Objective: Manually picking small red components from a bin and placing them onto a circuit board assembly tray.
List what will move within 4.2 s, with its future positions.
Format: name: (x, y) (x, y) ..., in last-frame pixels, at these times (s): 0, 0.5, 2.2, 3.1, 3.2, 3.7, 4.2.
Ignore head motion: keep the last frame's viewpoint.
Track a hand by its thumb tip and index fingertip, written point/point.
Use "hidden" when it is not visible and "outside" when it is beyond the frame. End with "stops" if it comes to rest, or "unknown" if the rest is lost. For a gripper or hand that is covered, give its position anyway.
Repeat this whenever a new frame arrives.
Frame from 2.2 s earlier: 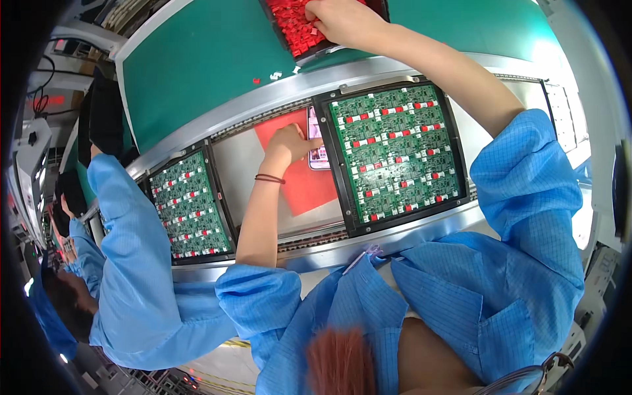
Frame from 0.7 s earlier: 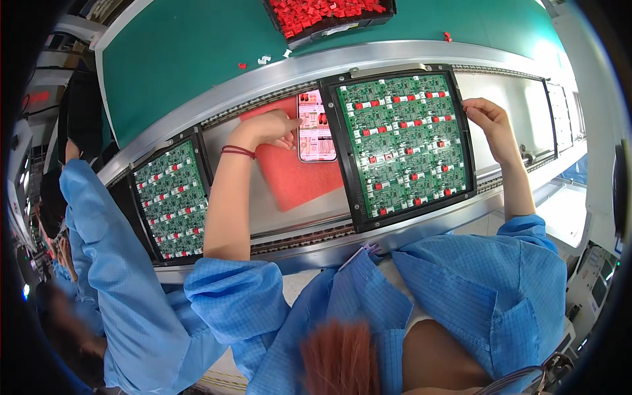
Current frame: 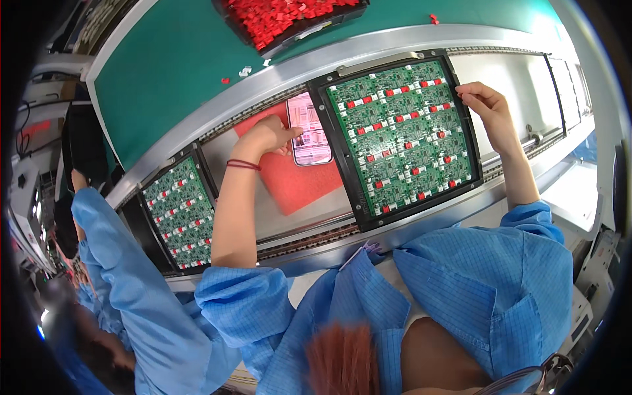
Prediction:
left hand: (304, 130)/(283, 145) (275, 131)/(268, 139) outside outside outside outside outside
right hand: (463, 97)/(455, 92) (456, 103)/(448, 96) (455, 138)/(447, 129) (450, 141)/(442, 130) (449, 142)/(441, 131) (450, 143)/(442, 132) (451, 85)/(448, 66)

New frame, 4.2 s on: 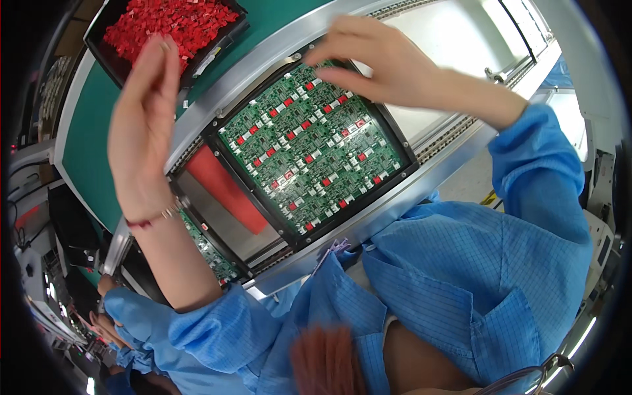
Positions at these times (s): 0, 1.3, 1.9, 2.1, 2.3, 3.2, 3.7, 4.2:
small red components: hidden (293, 232) (300, 222) (299, 205) (312, 201) (313, 196) (311, 197) hidden
small red components: hidden hidden hidden hidden (336, 113) (383, 140) (385, 138) (389, 143)
left hand: (144, 61)/(156, 44) (291, 235)/(294, 222) (294, 220)/(294, 214) (301, 212)/(295, 208) (310, 206)/(303, 201) (311, 204)/(306, 201) (307, 205)/(302, 197) (312, 223)/(315, 213)
right hand: (321, 83)/(309, 64) (178, 50)/(183, 45) (186, 83)/(188, 74) (285, 119)/(281, 113) (336, 121)/(332, 118) (385, 150)/(380, 143) (391, 146)/(384, 139) (396, 150)/(391, 145)

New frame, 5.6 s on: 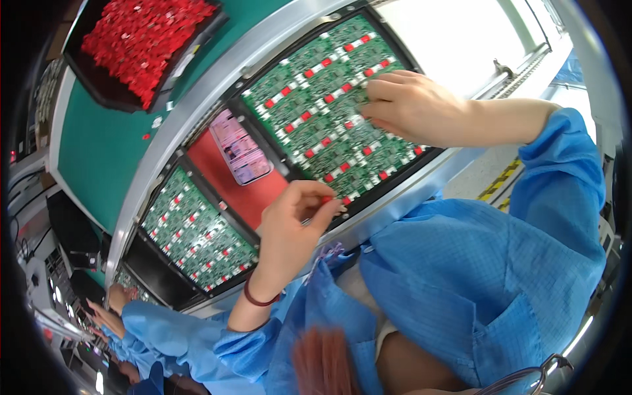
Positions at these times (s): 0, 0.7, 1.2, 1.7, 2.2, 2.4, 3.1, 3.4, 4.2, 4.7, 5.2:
small red components: (327, 199) (349, 204) (348, 196) (364, 189) (366, 188) hidden hidden hidden hidden hidden hidden
small red components: hidden hidden hidden hidden hidden hidden hidden hidden (388, 106) (364, 134) hidden
left hand: (333, 206)/(327, 191) (347, 211)/(349, 196) (343, 204)/(341, 181) (361, 196)/(358, 187) (362, 197)/(362, 181) (343, 210)/(347, 195) (259, 213)/(252, 210) (227, 191)/(217, 190) (184, 28)/(186, 19) (171, 17)/(165, 8) (173, 61)/(171, 59)
right hand: (373, 121)/(362, 109) (152, 62)/(150, 60) (136, 73)/(135, 68) (135, 71)/(134, 68) (133, 69)/(128, 69) (120, 82)/(117, 78) outside (389, 54)/(391, 54) (391, 112)/(385, 109) (364, 140)/(346, 129) (363, 142)/(343, 133)

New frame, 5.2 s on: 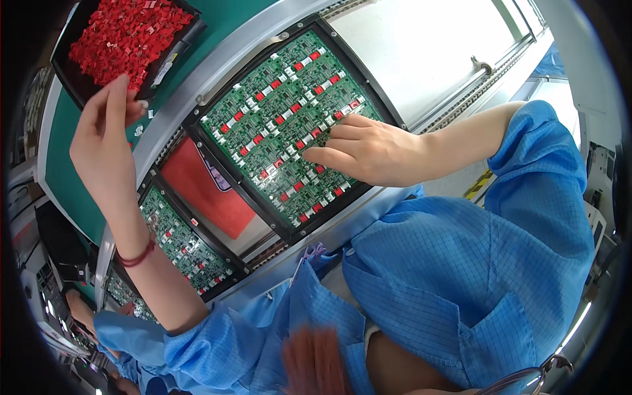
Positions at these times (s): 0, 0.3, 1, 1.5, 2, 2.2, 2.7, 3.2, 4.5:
small red components: hidden hidden hidden hidden (343, 191) (349, 193) (353, 181) hidden (361, 183)
left hand: (120, 85)/(124, 80) (148, 139)/(150, 126) (244, 203)/(244, 190) (265, 209)/(264, 198) (337, 199)/(337, 193) (346, 200)/(346, 190) (350, 191)/(349, 180) (347, 200)/(345, 199) (361, 189)/(360, 178)
right hand: (335, 164)/(308, 155) (338, 159)/(309, 150) (342, 162)/(321, 154) (326, 144)/(304, 129) (149, 69)/(140, 66) (151, 66)/(143, 62) (178, 39)/(172, 31) (174, 35)/(171, 28) (374, 105)/(378, 102)

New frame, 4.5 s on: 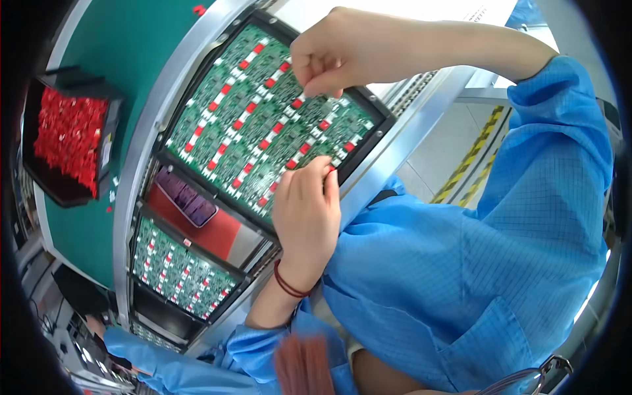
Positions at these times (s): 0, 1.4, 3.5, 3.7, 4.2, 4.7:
black tray of green circuit boards: (267, 123) (274, 109) (255, 139) stops
small red components: (331, 168) (333, 160) (315, 186) (315, 187) hidden hidden
left hand: (332, 173)/(327, 163) (333, 166)/(328, 167) (315, 193)/(307, 202) (313, 196)/(308, 207) (316, 223)/(296, 203) (305, 198)/(300, 192)
right hand: (317, 89)/(322, 84) (345, 110)/(315, 95) (261, 102)/(298, 69) (235, 111)/(270, 78) (210, 118)/(233, 95) (109, 183)/(131, 152)

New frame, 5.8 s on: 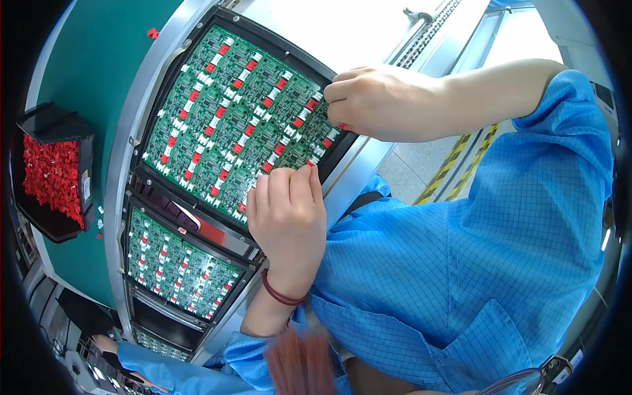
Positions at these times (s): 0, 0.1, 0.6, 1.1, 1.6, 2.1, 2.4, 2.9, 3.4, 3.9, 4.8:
black tray of green circuit boards: (240, 123) (239, 121) (240, 119) (237, 122) (233, 123) (231, 128) (227, 133) (235, 134) (240, 125) (231, 115) (231, 115)
black tray of green circuit boards: (183, 267) (183, 267) (183, 267) (183, 267) (183, 267) (183, 267) (183, 267) (183, 267) (183, 267) (171, 260) (182, 268)
small red components: (310, 165) (309, 165) (311, 161) (304, 158) (294, 157) (291, 162) hidden hidden hidden hidden hidden
small red components: (343, 126) (342, 126) (336, 122) (330, 118) (319, 116) (313, 124) (289, 170) (289, 169) (297, 173) hidden hidden
left hand: (310, 170)/(305, 177) (308, 171)/(302, 178) (311, 168)/(302, 172) (304, 166)/(295, 168) (293, 165)/(285, 169) (289, 171)/(283, 171) (234, 212)/(229, 209) (194, 249)/(192, 245) (213, 249)/(205, 244) (222, 242)/(218, 247) (137, 278)/(132, 278)
right hand: (347, 127)/(348, 120) (348, 126)/(351, 120) (354, 126)/(353, 121) (341, 122)/(336, 114) (330, 121)/(323, 113) (328, 135)/(315, 126) (303, 171)/(294, 163) (298, 173)/(291, 166) (302, 177)/(299, 168) (225, 204)/(215, 199) (203, 205)/(186, 209)

